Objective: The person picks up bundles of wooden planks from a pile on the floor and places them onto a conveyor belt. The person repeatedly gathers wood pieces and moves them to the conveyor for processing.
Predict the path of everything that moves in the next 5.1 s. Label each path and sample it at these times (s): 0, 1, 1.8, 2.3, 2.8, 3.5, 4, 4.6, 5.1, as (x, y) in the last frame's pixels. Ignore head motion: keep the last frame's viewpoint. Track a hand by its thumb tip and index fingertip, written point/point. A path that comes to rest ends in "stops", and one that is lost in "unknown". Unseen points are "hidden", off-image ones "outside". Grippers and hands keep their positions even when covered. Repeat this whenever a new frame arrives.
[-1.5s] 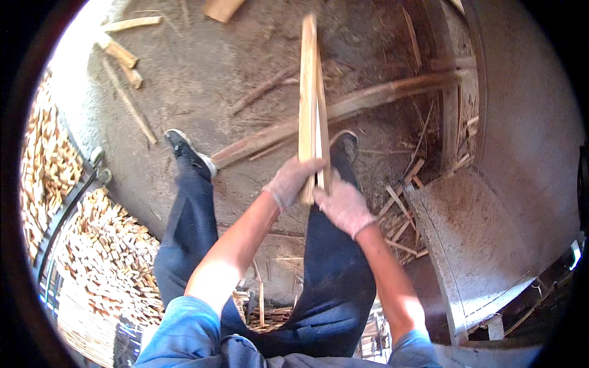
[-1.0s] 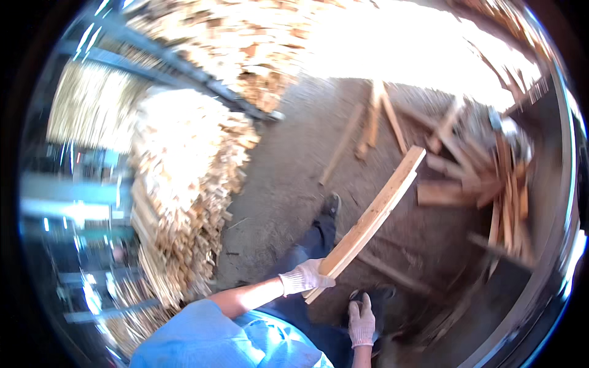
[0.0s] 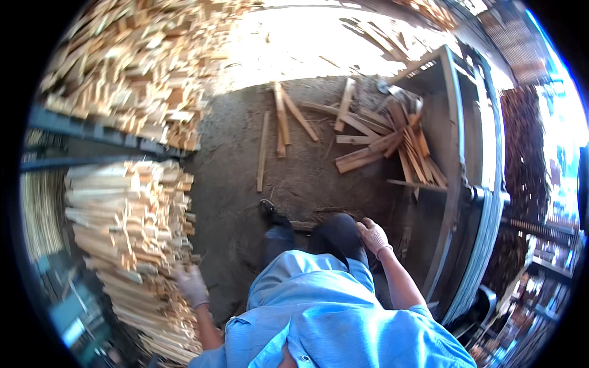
dark bark-covered stick: hidden hidden hidden (275, 142) (272, 126) stops
bundle of wide wooden planks: (414, 152) (414, 152) (414, 152) (414, 152) (414, 152) (414, 150) (404, 132) (371, 145) (356, 144)
left hand: (186, 270)/(172, 265) (274, 207)/(267, 203) (353, 179)/(345, 178) (311, 132)/(302, 129) (402, 168)/(389, 176) (416, 163)/(404, 170) (398, 146)/(397, 152) (347, 148)/(350, 163) (338, 146)/(336, 157)
right hand: (357, 229)/(361, 225) (409, 189)/(416, 187) (420, 175)/(425, 176) (386, 137)/(390, 139) (449, 186)/(446, 180) (426, 177)/(423, 177) (407, 152)/(400, 158) (367, 145)/(378, 157) (355, 140)/(350, 153)

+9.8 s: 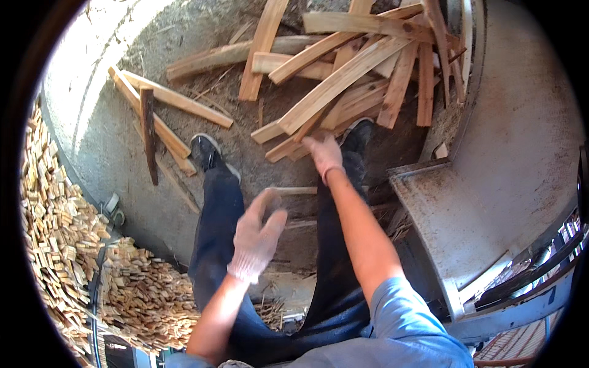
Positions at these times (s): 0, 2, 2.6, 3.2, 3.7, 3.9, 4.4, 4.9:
bunch of thin bark-edged offcuts: hidden (254, 103) (134, 129) (135, 118) stops
long pale wooden plank: (341, 81) (341, 81) (341, 81) (345, 40) (270, 37) (270, 37) (270, 37) hidden
tan wooden plank: (351, 46) (351, 46) (341, 46) (328, 77) (294, 41) (285, 58) stops
bunch of three reddish planks: (405, 81) (405, 81) (405, 81) (405, 81) (405, 81) (407, 68) (375, 71) (232, 49)
left hand: (279, 213)/(270, 189) (281, 163)/(252, 139) (156, 166)/(130, 153) (294, 85)/(284, 66) (293, 61)/(273, 32) (383, 76)/(356, 45) (354, 95)/(337, 86) (210, 73)/(198, 61)
right hand: (306, 139)/(320, 132) (322, 139)/(333, 136) (336, 95)/(366, 75) (305, 92)/(325, 96) (397, 65)/(419, 70) (413, 76)/(410, 78) (358, 105)/(359, 98) (303, 97)/(325, 96)

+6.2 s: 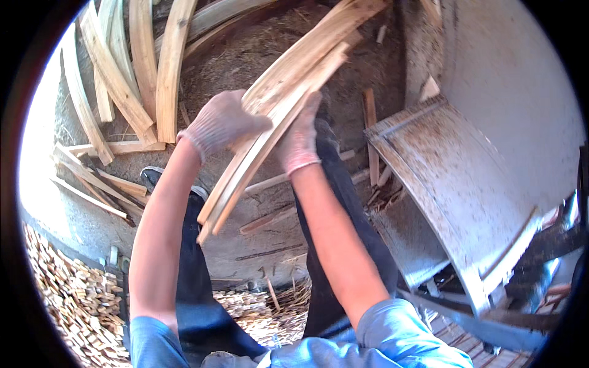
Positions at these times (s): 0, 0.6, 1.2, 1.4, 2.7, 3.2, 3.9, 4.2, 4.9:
tan wooden plank: (171, 64) (171, 64) (171, 64) (162, 46) hidden hidden hidden hidden hidden
bundle of several light planks: (281, 110) (147, 140) (133, 94) (133, 93) (124, 70) (118, 71) hidden hidden hidden
pale plank with rough end: outside outside outside outside outside outside (282, 26) (239, 3) (250, 15)
left hand: (266, 125)/(248, 119) (151, 227)/(146, 200) (84, 102)/(70, 114) (101, 83)/(91, 97) (145, 129)/(142, 113) (117, 58)/(88, 47) outside (195, 3)/outside (187, 29)/(179, 17)
right hand: (322, 99)/(292, 94) (147, 147)/(157, 138) (166, 69)/(194, 66) (155, 73)/(172, 73) (102, 93)/(151, 21) outside (261, 57)/(253, 51) (227, 17)/(212, 8) (227, 18)/(213, 7)

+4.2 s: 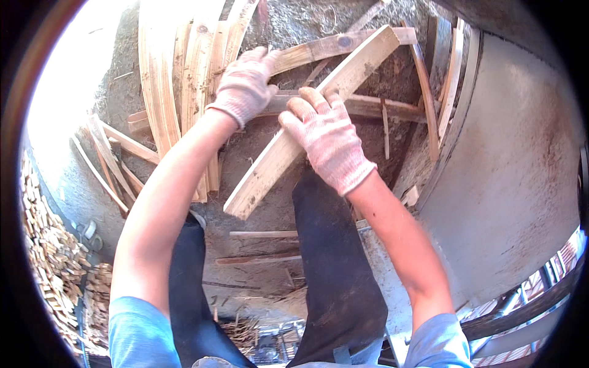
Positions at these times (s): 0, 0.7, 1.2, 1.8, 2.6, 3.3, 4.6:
pale plank with rough end: (308, 120) (312, 134) (239, 91) (239, 91) (239, 91) hidden hidden
plank with dark knot: (327, 48) (310, 73) (182, 104) (182, 104) (182, 104) hidden hidden
thin brown wood strip: (426, 92) (426, 92) (421, 68) (411, 99) (88, 186) (91, 146) hidden
large bundle of long planks: (184, 87) (184, 87) (184, 87) (184, 87) (184, 87) (190, 124) (167, 271)
left hand: (270, 79)/(271, 45) (269, 128)/(261, 100) (184, 166)/(162, 143) (264, 227)/(249, 194) (93, 175)/(86, 170) (175, 124)/(166, 120) (207, 331)/(196, 288)
right hand: (298, 133)/(291, 119) (299, 138)/(294, 122) (408, 112)/(423, 97) (378, 133)/(388, 134) (200, 140)/(225, 113) (210, 77)/(240, 66) (248, 306)/(240, 280)

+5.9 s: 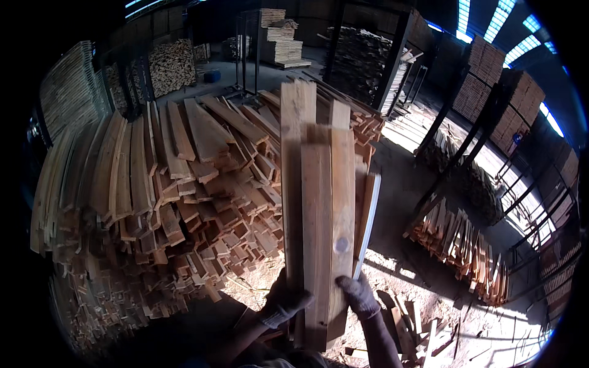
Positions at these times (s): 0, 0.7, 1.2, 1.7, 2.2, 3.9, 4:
large bundle of long planks: (324, 216) (272, 119) hidden hidden hidden hidden hidden
left hand: (307, 292)/(298, 270) (292, 157)/(262, 136) (339, 182)/(337, 164) (344, 226)/(344, 224) (359, 238)/(357, 239) (388, 323)/(384, 325) (390, 324)/(386, 326)
right hand: (336, 280)/(335, 269) (279, 123)/(291, 112) (322, 198)/(335, 190) (357, 341)/(353, 351) (380, 339)/(374, 346) (427, 354)/(421, 349) (431, 347)/(421, 348)

